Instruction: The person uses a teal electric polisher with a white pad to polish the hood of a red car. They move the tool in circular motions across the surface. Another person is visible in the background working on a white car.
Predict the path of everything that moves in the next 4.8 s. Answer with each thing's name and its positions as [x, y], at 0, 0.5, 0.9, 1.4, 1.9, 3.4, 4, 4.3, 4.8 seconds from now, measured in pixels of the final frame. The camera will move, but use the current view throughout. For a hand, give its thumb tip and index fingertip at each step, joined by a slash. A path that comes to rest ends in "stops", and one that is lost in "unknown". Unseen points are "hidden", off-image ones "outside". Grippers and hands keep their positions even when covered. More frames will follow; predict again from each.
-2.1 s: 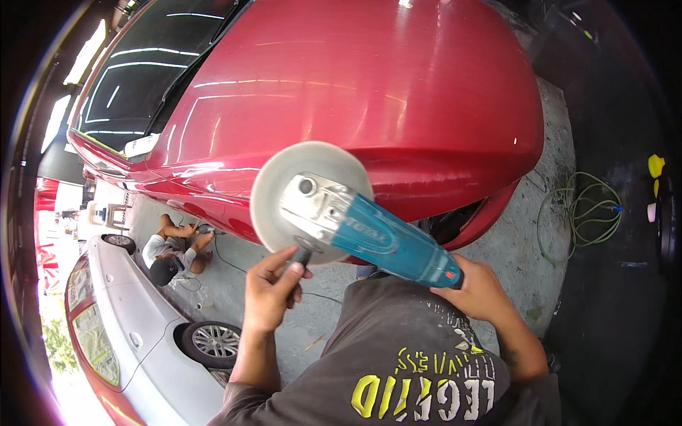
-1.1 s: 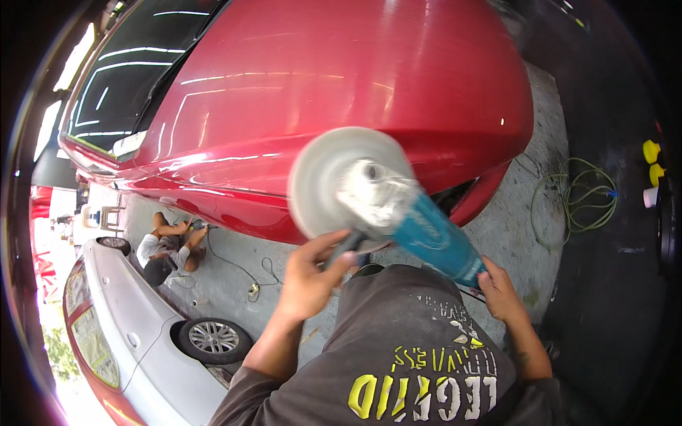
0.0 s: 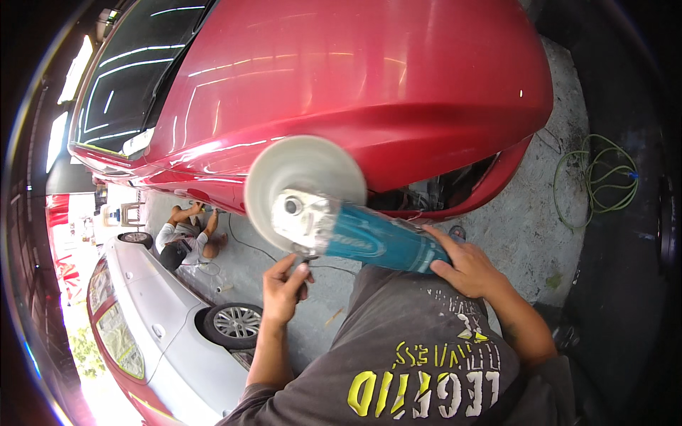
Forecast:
teal electric polisher with white pad: [332, 225] [446, 216] [336, 231] [363, 231] [335, 231] [476, 203] [411, 222] [471, 206] [504, 183]
left hand: [306, 265]/[309, 257] [423, 254]/[414, 245] [305, 264]/[311, 268] [332, 265]/[331, 255] [306, 263]/[310, 269] [462, 228]/[452, 211] [385, 259]/[379, 243] [454, 240]/[448, 221] [509, 214]/[496, 197]
right hand: [432, 267]/[430, 226] [486, 281]/[498, 245] [422, 283]/[428, 240] [431, 284]/[440, 250] [412, 277]/[418, 242] [504, 275]/[494, 258] [443, 290]/[464, 259] [477, 272]/[492, 253] [509, 249]/[517, 232]

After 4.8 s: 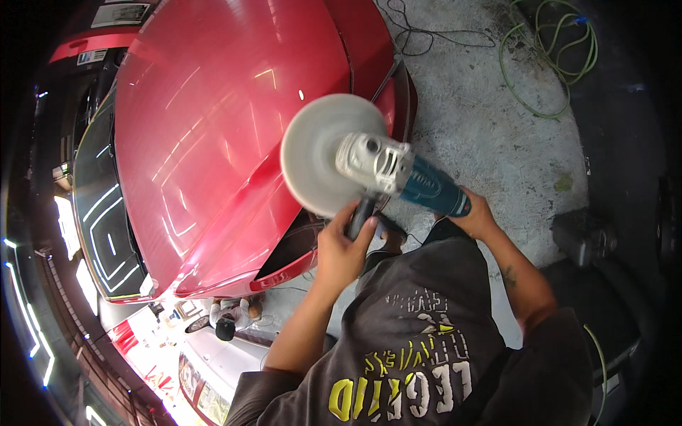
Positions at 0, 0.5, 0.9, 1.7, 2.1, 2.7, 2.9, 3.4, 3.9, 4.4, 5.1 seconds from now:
teal electric polisher with white pad: [386, 167] [398, 135] [382, 178] [400, 130] [392, 135] [370, 202] [356, 219] [370, 192] [323, 214] [242, 289] [340, 201]
left hand: [373, 223]/[359, 208] [390, 188]/[374, 175] [376, 229]/[362, 216] [391, 182]/[374, 169] [383, 187]/[367, 181] [359, 251]/[352, 243] [347, 268]/[342, 260] [359, 243]/[354, 234] [307, 266]/[316, 255] [236, 321]/[245, 311] [311, 277]/[316, 256]
right hand: [448, 218]/[452, 191] [460, 184]/[462, 159] [455, 214]/[455, 187] [457, 191]/[459, 166] [453, 193]/[457, 169] [444, 231]/[442, 204] [438, 242]/[434, 213] [443, 224]/[442, 198] [432, 239]/[426, 201] [325, 310]/[308, 263] [458, 248]/[458, 204]

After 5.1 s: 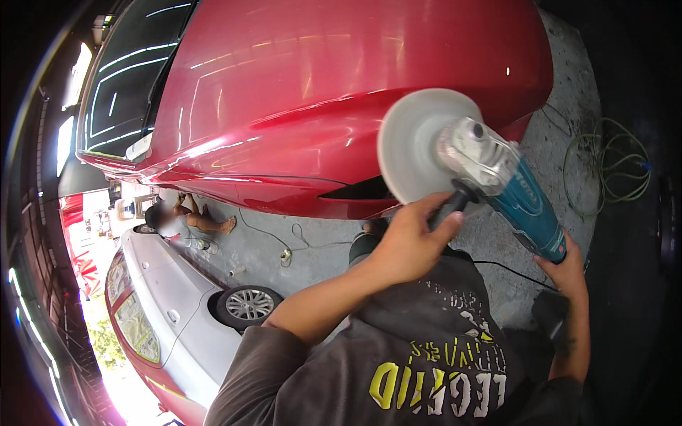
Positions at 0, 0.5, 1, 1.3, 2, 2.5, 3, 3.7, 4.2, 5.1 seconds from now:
teal electric polisher with white pad: [488, 167] [328, 188] [464, 171] [421, 174] [315, 190] [296, 203] [459, 174] [275, 193] [449, 173] [317, 202]
left hand: [457, 217]/[451, 201] [279, 238]/[295, 224] [415, 232]/[416, 208] [369, 230]/[380, 212] [262, 242]/[283, 227] [248, 250]/[267, 236] [416, 227]/[419, 207] [240, 239]/[258, 227] [401, 221]/[413, 206] [262, 247]/[281, 231]
right hand: [538, 259]/[549, 226] [455, 259]/[453, 198] [531, 279]/[545, 237] [517, 277]/[529, 226] [438, 281]/[441, 207] [417, 285]/[420, 211] [511, 278]/[528, 236] [385, 266]/[398, 196] [513, 287]/[533, 247] [427, 293]/[442, 225]

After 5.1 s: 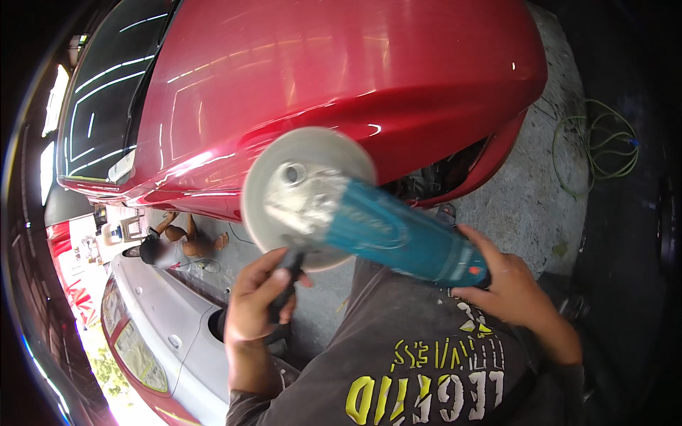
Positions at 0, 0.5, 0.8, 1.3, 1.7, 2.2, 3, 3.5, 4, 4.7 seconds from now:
teal electric polisher with white pad: [341, 213] [469, 193] [377, 215] [284, 235] [408, 225] [289, 236] [372, 215] [327, 225] [297, 230] [421, 211]
left hand: [285, 270]/[300, 248] [448, 246]/[440, 228] [347, 260]/[348, 251] [261, 269]/[267, 261] [364, 265]/[364, 247] [260, 263]/[266, 266] [322, 251]/[328, 239] [283, 255]/[293, 246] [256, 256]/[266, 256] [385, 253]/[384, 237]
right hand: [461, 294]/[469, 225] [504, 273]/[512, 247] [459, 276]/[463, 241] [382, 282]/[384, 243] [444, 289]/[457, 263] [382, 288]/[387, 255] [424, 297]/[438, 270] [399, 294]/[412, 265] [379, 287]/[387, 258] [450, 281]/[463, 256]

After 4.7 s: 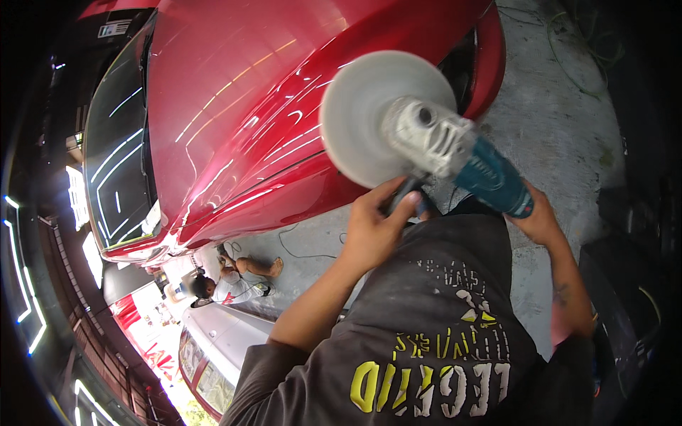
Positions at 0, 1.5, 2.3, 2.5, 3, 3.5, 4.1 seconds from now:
teal electric polisher with white pad: [439, 144] [447, 123] [391, 168] [321, 207] [401, 178] [347, 213] [388, 194]
left hand: [412, 196]/[408, 183] [408, 164]/[402, 150] [348, 220]/[351, 209] [291, 251]/[302, 243] [371, 224]/[375, 222] [320, 252]/[329, 262] [358, 238]/[361, 232]
right hand: [505, 215]/[509, 183] [542, 205]/[529, 181] [518, 204]/[504, 167] [446, 233]/[438, 182] [498, 223]/[499, 188] [460, 239]/[450, 201] [473, 231]/[472, 199]

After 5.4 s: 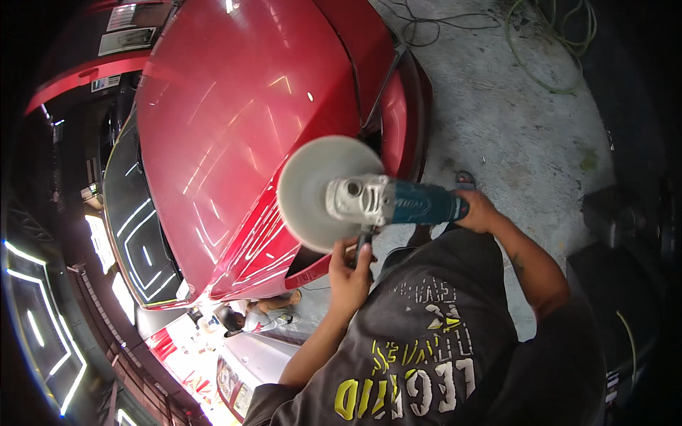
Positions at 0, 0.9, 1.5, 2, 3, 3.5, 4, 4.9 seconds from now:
teal electric polisher with white pad: [373, 200] [397, 126] [345, 227] [301, 273] [340, 235] [322, 257] [296, 283] [355, 227]
left hand: [367, 243]/[362, 239] [385, 178]/[378, 175] [333, 270]/[333, 264] [294, 308]/[296, 301] [327, 277]/[334, 277] [308, 293]/[316, 295] [290, 309]/[297, 306] [339, 261]/[343, 263]
right hand: [452, 219]/[450, 197] [479, 174]/[478, 156] [445, 229]/[435, 205] [386, 275]/[387, 254] [442, 253]/[433, 220] [417, 274]/[409, 241] [377, 286]/[367, 254] [443, 263]/[447, 205]

